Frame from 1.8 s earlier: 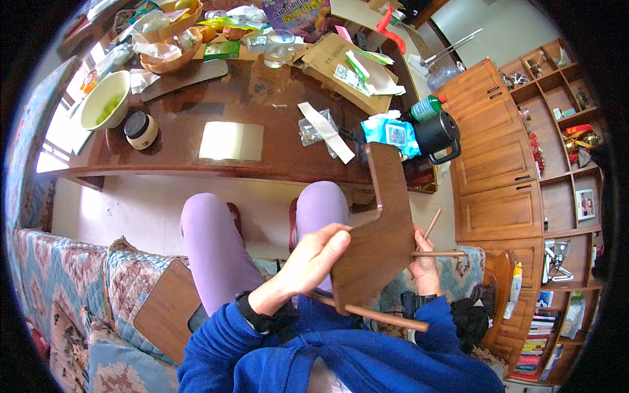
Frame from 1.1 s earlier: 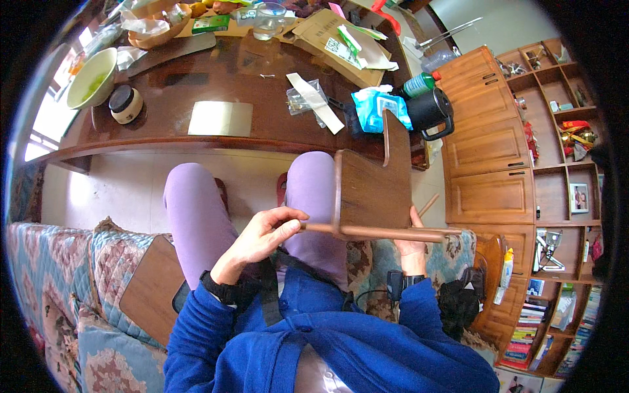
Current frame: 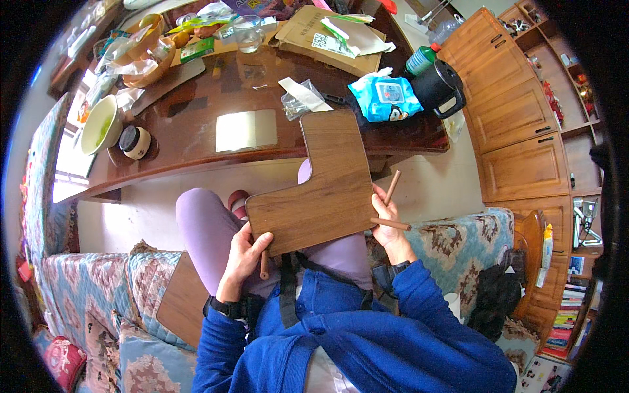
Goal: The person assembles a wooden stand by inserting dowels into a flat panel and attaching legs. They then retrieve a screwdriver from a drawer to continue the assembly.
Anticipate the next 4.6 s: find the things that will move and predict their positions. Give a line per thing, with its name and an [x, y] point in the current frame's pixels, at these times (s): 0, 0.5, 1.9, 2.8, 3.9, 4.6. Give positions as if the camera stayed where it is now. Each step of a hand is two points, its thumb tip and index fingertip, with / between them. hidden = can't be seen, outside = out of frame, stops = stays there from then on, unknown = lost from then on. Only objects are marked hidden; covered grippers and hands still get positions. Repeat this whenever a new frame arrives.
L-shaped wooden panel with dowel legs: [326, 196] [324, 196] [325, 199] [309, 183] [310, 176] [310, 176]
narrow rounded wooden board: [167, 85] [167, 85] [230, 102] [321, 244] [331, 241] [300, 247]
wooden dowel: [392, 188] [391, 187] [377, 174] [376, 181] [459, 210] [403, 222]
left hand: [268, 233]/[269, 221] [253, 223]/[259, 215] [214, 135]/[199, 97] [263, 302]/[245, 239] [286, 288]/[270, 237] [225, 274]/[245, 259]
right hand: [373, 195]/[367, 183] [372, 195]/[365, 187] [374, 198]/[365, 196] [350, 190]/[342, 194] [409, 210]/[388, 189] [392, 210]/[386, 186]

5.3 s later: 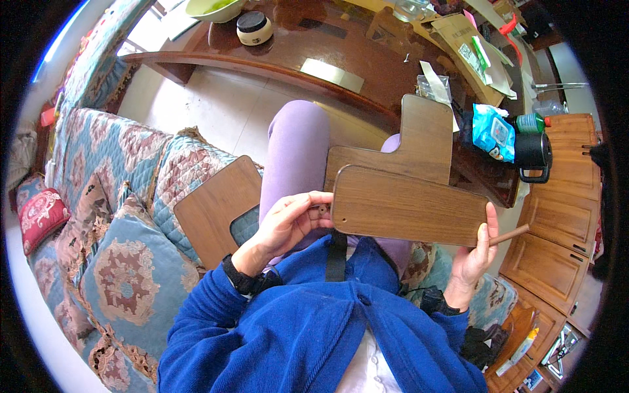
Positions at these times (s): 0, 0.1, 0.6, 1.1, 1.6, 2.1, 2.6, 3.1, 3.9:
narrow rounded wooden board: [411, 205] [400, 210] [392, 209] [389, 206] [365, 203] [375, 206] [388, 213] [396, 206] [401, 212]
wooden dowel: [507, 236] [505, 236] [498, 238] [485, 240] [500, 216] [456, 110] [464, 94] stops
left hand: [305, 196]/[333, 196] [303, 195]/[333, 195] [297, 202]/[314, 196] [278, 193]/[293, 194] [278, 197]/[291, 192] [289, 201]/[301, 199] [303, 213]/[316, 207] [324, 209]/[337, 206] [326, 212]/[337, 204]
right hand: [483, 227]/[488, 205] [478, 226]/[482, 202] [476, 231]/[477, 206] [460, 236]/[447, 218] [480, 208]/[464, 200] [458, 117]/[458, 113] [450, 120]/[461, 109] [452, 152]/[445, 142] [446, 172]/[434, 160]

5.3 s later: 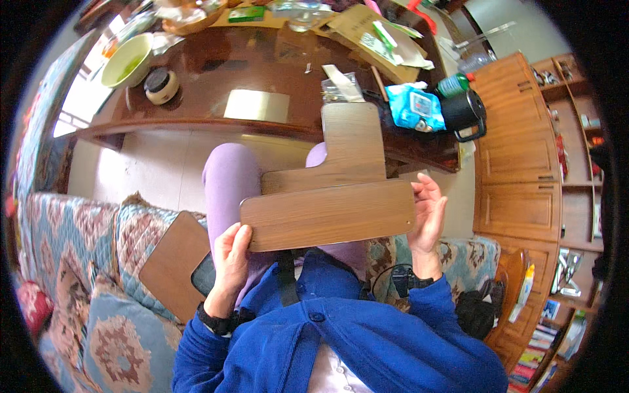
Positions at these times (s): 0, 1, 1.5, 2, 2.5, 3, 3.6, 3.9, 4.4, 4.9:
narrow rounded wooden board: [328, 215] [318, 218] [336, 217] [324, 222] [320, 219] [318, 223] [315, 223] [315, 221] [324, 213] [319, 212]
small clear plastic screw bag: [339, 90] [339, 90] [339, 90] [339, 90] [333, 94] [343, 77] [350, 66] stops
left hand: [246, 227]/[257, 230] [226, 226]/[225, 209] [343, 258]/[351, 185] [345, 258]/[349, 191] [347, 259]/[351, 193] [348, 260]/[356, 196] [349, 258]/[359, 193] [346, 257]/[358, 190] [333, 254]/[345, 183] [327, 244]/[341, 180]
right hand: [441, 197]/[416, 174] [393, 223]/[390, 196] [397, 217]/[385, 191] [381, 113]/[388, 92] [342, 86]/[352, 81] [347, 76]/[350, 77] [359, 60]/[362, 55] [330, 58]/[334, 57] [345, 37]/[344, 32] [394, 196]/[393, 180]

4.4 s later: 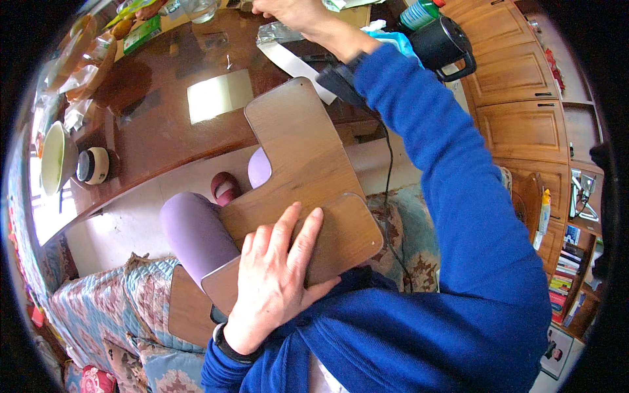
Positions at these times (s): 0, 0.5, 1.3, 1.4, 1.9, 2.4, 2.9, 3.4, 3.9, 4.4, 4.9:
L-shaped wooden panel with dowel legs: [300, 167] [300, 167] [300, 167] [300, 167] [300, 167] [300, 167] [313, 155] [311, 146] [308, 171] [297, 167] [302, 169]
narrow rounded wooden board: [300, 251] [295, 250] [295, 259] [294, 261] [293, 265] [316, 264] [344, 252] [364, 235] [341, 263] [342, 257] [341, 252]
small metal screw: hidden [375, 218] [373, 245] [372, 255] [367, 253] [359, 258] [354, 262] [367, 257] [357, 268] hidden hidden
left hand: [325, 284]/[312, 210] [317, 271]/[306, 209] [316, 287]/[294, 222] [320, 290]/[299, 223] [325, 292]/[303, 223] [327, 303]/[288, 232] [332, 284]/[356, 247] [359, 296]/[383, 226] [343, 297]/[366, 264] [345, 278]/[358, 246] [341, 272]/[354, 240]
right hand: [253, 6]/[250, 1] [375, 220]/[369, 201] [376, 243]/[376, 238] [375, 252]/[375, 248] [381, 264]/[369, 261] [368, 283]/[363, 230] [361, 275]/[359, 264] [369, 269]/[360, 263] [375, 261]/[374, 236] [359, 247]/[360, 232] [362, 247]/[368, 234]

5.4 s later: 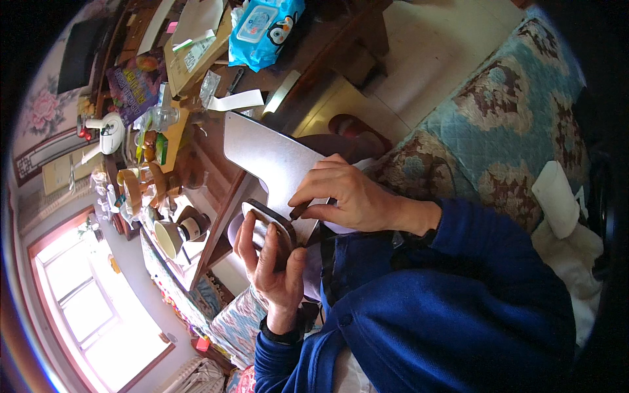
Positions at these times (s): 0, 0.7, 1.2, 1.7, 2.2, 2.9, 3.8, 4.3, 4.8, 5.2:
L-shaped wooden panel with dowel legs: [278, 164] [277, 162] [276, 162] [278, 160] [278, 162] [272, 161] [270, 154] [213, 142] [206, 132] [215, 130]
narrow rounded wooden board: [270, 234] [274, 229] [274, 227] [276, 224] [274, 226] [275, 232] [275, 247] [196, 244] [145, 152] [153, 115]
small metal screw: hidden hidden [284, 225] hidden hidden [297, 221] [350, 181] [290, 124] [166, 64] [186, 50]
left hand: [301, 249]/[276, 225] [302, 244]/[278, 220] [279, 230]/[273, 225] [281, 227]/[278, 224] [283, 232]/[277, 236] [301, 232]/[284, 217] [246, 248]/[251, 238] [229, 272]/[237, 246] [240, 228]/[229, 219] [245, 224]/[239, 215]
right hand: [305, 220]/[297, 207] [307, 219]/[297, 205] [304, 222]/[295, 207] [305, 224]/[296, 208] [305, 223]/[296, 208] [312, 219]/[300, 208] [313, 145]/[315, 146] [276, 128]/[278, 128] [207, 73]/[217, 79] [217, 73]/[221, 79]

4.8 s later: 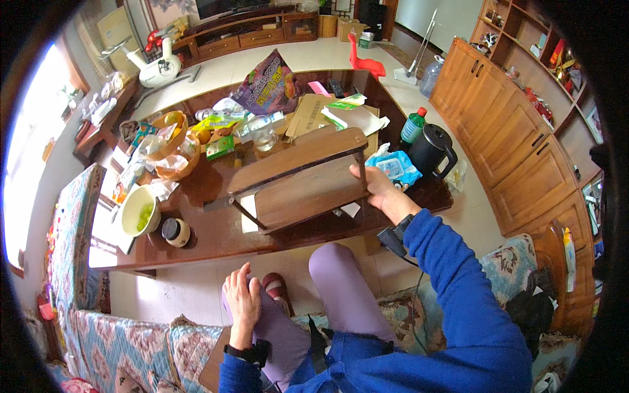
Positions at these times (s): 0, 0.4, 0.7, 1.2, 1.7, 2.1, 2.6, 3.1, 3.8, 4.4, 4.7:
L-shaped wooden panel with dowel legs: [310, 194] [300, 194] [295, 202] [306, 165] stops
narrow rounded wooden board: [300, 159] [308, 141] [301, 144] [301, 149] [301, 149] [301, 149] [301, 149] hidden hidden hidden hidden
small metal screw: [358, 135] [350, 133] [335, 187] [311, 211] hidden hidden hidden hidden hidden hidden hidden
left hand: [253, 280]/[247, 265] [263, 281]/[258, 270] [266, 278]/[258, 266] [264, 287]/[251, 265] [292, 260]/[288, 241] [358, 198]/[345, 195] [318, 234]/[309, 228] [375, 193]/[365, 189] [437, 187]/[423, 180] [463, 170]/[451, 170] [455, 167]/[447, 170]
right hand: [351, 164]/[347, 173] [336, 164]/[332, 170] [331, 177]/[331, 184] [329, 178]/[335, 183] [424, 226]/[427, 236] [481, 205]/[480, 211] [524, 260]/[520, 266] [521, 306]/[513, 314] [541, 276]/[537, 284] [539, 288]/[538, 294] [544, 268]/[547, 269]

